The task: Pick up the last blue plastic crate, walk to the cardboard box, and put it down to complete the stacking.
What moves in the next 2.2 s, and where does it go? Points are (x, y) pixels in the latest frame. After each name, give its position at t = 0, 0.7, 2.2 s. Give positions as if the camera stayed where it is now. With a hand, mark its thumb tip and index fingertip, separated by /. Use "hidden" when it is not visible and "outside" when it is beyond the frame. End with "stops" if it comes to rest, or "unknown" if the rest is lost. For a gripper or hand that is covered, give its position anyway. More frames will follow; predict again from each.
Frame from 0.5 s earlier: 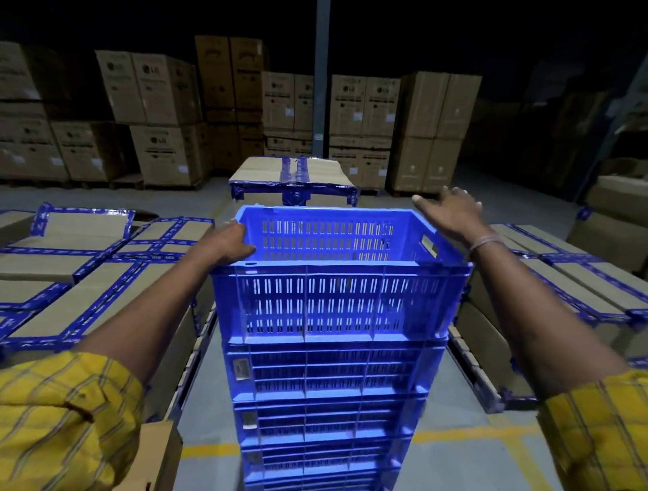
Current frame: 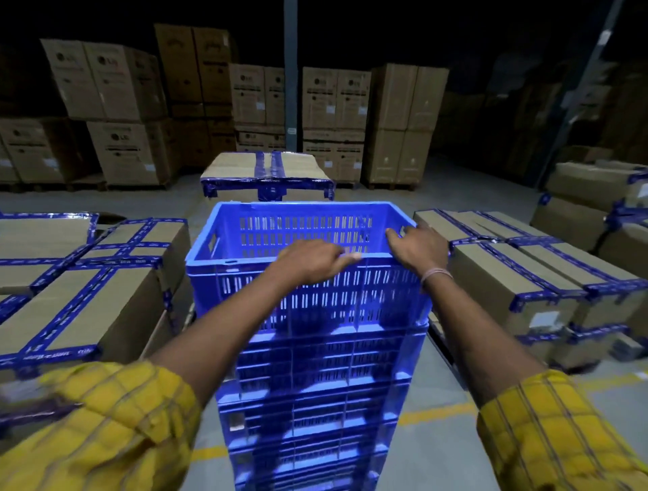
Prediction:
left hand: (360, 257)/(333, 268) (390, 278)/(385, 261) (280, 274)/(259, 239)
right hand: (392, 228)/(409, 236) (469, 289)/(449, 288) (392, 238)/(395, 250)

